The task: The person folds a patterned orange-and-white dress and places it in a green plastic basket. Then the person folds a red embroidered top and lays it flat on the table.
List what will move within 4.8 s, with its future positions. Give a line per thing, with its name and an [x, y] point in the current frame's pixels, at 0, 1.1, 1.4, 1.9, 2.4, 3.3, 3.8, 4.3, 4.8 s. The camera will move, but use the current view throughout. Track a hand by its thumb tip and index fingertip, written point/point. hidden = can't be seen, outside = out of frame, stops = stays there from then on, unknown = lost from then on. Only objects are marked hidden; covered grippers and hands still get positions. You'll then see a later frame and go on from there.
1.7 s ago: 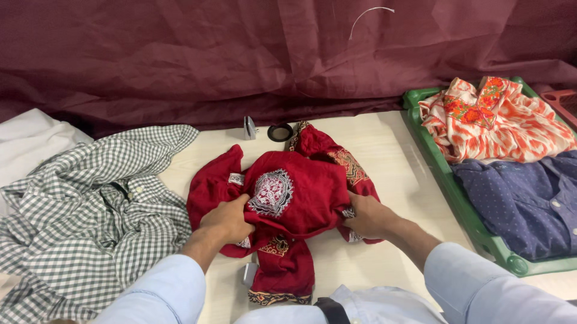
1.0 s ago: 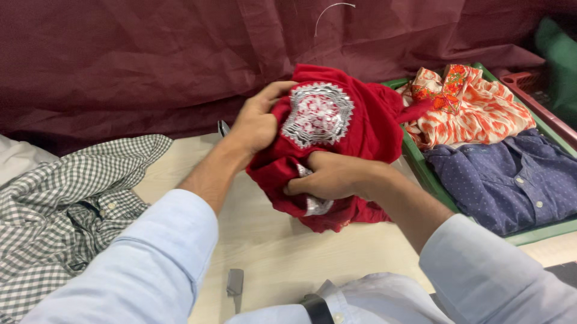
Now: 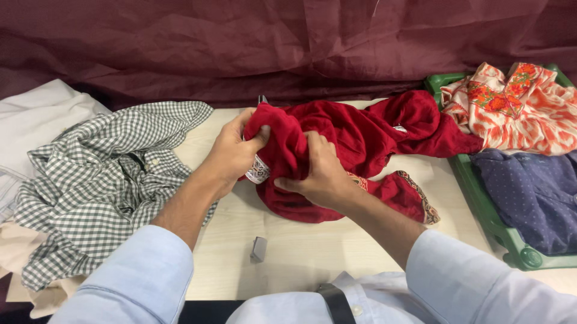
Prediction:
red embroidered top: [334, 144] [324, 150] [311, 151] [295, 139] [313, 146] [320, 154] [317, 146] stops
left hand: [274, 125]/[280, 118] [238, 170]/[233, 162] [166, 133]/[170, 137] [128, 143]/[120, 129] [247, 170]/[225, 131] [251, 196]/[250, 173] [204, 133]/[197, 126] [239, 173]/[236, 155] [240, 148]/[236, 147]
right hand: [281, 178]/[295, 142] [343, 202]/[338, 188] [378, 158]/[379, 156] [308, 162]/[297, 154] [379, 154]/[375, 159] [379, 151]/[372, 150] [423, 103]/[421, 96] [359, 162]/[362, 162] [349, 183]/[354, 179]

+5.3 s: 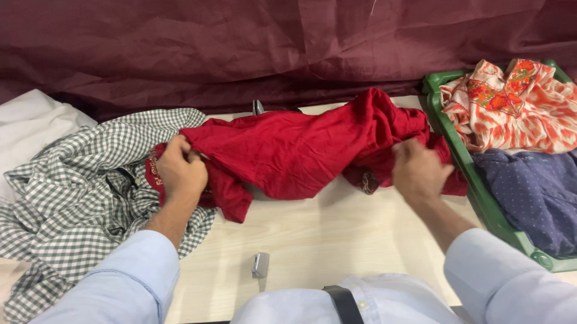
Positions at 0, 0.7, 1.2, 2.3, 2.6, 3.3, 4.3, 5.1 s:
red embroidered top: [307, 153] [306, 158] [306, 152] [313, 145] [319, 147] [309, 150] [303, 124] [310, 172]
left hand: [191, 151]/[187, 147] [230, 171]/[222, 186] [153, 138]/[171, 135] [220, 145]/[192, 128] [222, 166]/[210, 150] [196, 139]/[192, 132] [154, 102]/[155, 99] [180, 213]/[166, 193]
right hand: [397, 147]/[404, 148] [356, 187]/[376, 173] [430, 161]/[441, 143] [462, 103]/[463, 104] [486, 120]/[485, 119] [408, 154]/[422, 144] [451, 105]/[457, 101] [430, 193]/[433, 189]

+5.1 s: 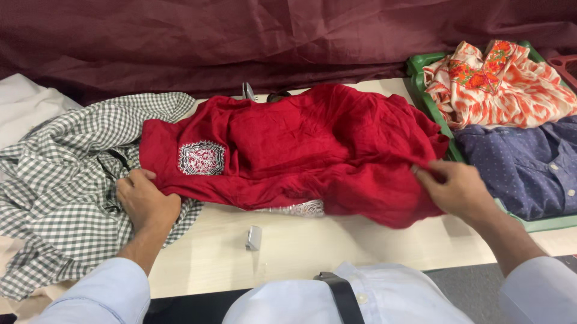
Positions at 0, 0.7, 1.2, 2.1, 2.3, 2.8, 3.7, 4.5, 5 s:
red embroidered top: [302, 153] [306, 151] [304, 152] [302, 162] [303, 160] [297, 156] [302, 169] [302, 180] [301, 164]
left hand: [171, 196]/[156, 177] [176, 126]/[186, 124] [189, 199]/[175, 184] [159, 204]/[141, 204] [146, 190]/[140, 199] [154, 191]/[146, 199] [184, 212]/[181, 191] [210, 121]/[202, 106] [135, 63]/[134, 61]
right hand: [421, 173]/[424, 169] [348, 206]/[344, 184] [387, 203]/[383, 197] [456, 135]/[457, 148] [422, 163]/[423, 188] [412, 181]/[416, 177] [430, 196]/[442, 182] [373, 102]/[383, 92] [403, 80]/[418, 59]

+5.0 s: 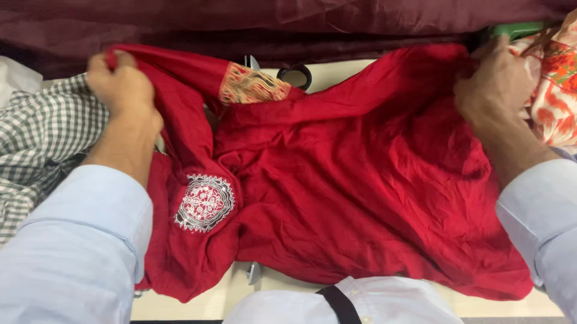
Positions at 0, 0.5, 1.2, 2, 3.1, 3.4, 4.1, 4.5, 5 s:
red embroidered top: [325, 180] [319, 183] [309, 183] [322, 167] [321, 165] [322, 170] [322, 173] [324, 180] [325, 179]
left hand: [122, 51]/[120, 48] [226, 105]/[221, 89] [237, 140]/[232, 118] [129, 75]/[121, 65] [203, 180]/[203, 205] [114, 195]/[104, 189] [131, 178]/[124, 171] [157, 203]/[113, 197] [141, 213]/[105, 207]
right hand: [464, 76]/[491, 49] [391, 97]/[404, 61] [323, 139]/[333, 122] [464, 42]/outside [459, 208]/[500, 201] [519, 184]/[555, 184] [521, 192]/[518, 180] [518, 201]/[569, 198] [536, 195]/[539, 207]

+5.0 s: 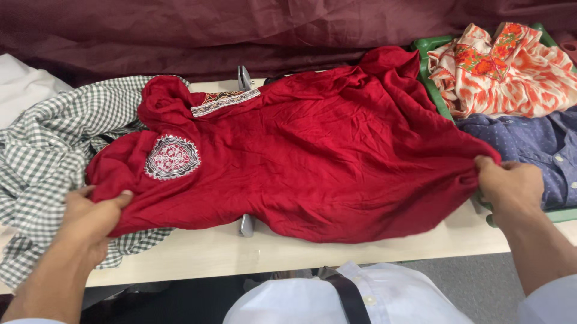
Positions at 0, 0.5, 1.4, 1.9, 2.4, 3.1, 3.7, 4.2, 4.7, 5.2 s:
red embroidered top: [298, 155] [289, 154] [281, 153] [282, 156] [301, 154] [289, 151] [285, 154] [286, 153] [288, 119] [287, 120]
left hand: [130, 189]/[95, 188] [159, 169]/[128, 155] [170, 189]/[139, 179] [159, 193]/[134, 182] [118, 208]/[89, 194] [188, 203]/[171, 195] [170, 216]/[137, 205] [160, 207]/[137, 202] [140, 112]/[103, 90] [178, 133]/[139, 162]
right hand: [474, 164]/[480, 176] [431, 183]/[436, 173] [376, 158]/[377, 155] [392, 167]/[409, 160] [507, 135]/[536, 142] [383, 214]/[403, 170] [404, 227]/[415, 189] [443, 203]/[436, 188] [419, 94]/[440, 71] [396, 152]/[428, 122]

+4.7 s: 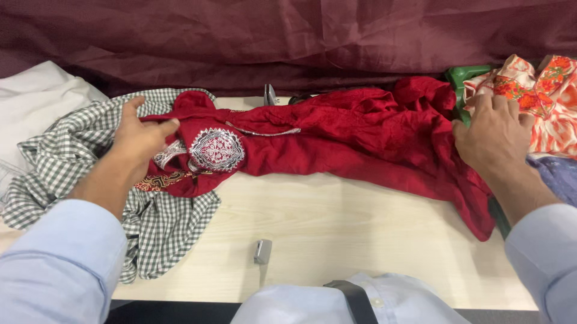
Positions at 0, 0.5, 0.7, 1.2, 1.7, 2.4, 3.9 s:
red embroidered top: [316, 142] [314, 143] [308, 143] [314, 141] [320, 139] [323, 150] [325, 184]
left hand: [174, 127]/[142, 105] [206, 148]/[167, 174] [190, 138]/[130, 138] [275, 148]/[273, 116] [291, 110]/[289, 99] [272, 146]/[273, 136] [204, 196]/[177, 210]
right hand: [454, 124]/[478, 101] [426, 182]/[462, 153] [424, 173]/[439, 131] [378, 163]/[381, 144] [360, 148]/[372, 122] [388, 152]/[385, 144] [503, 248]/[508, 239]

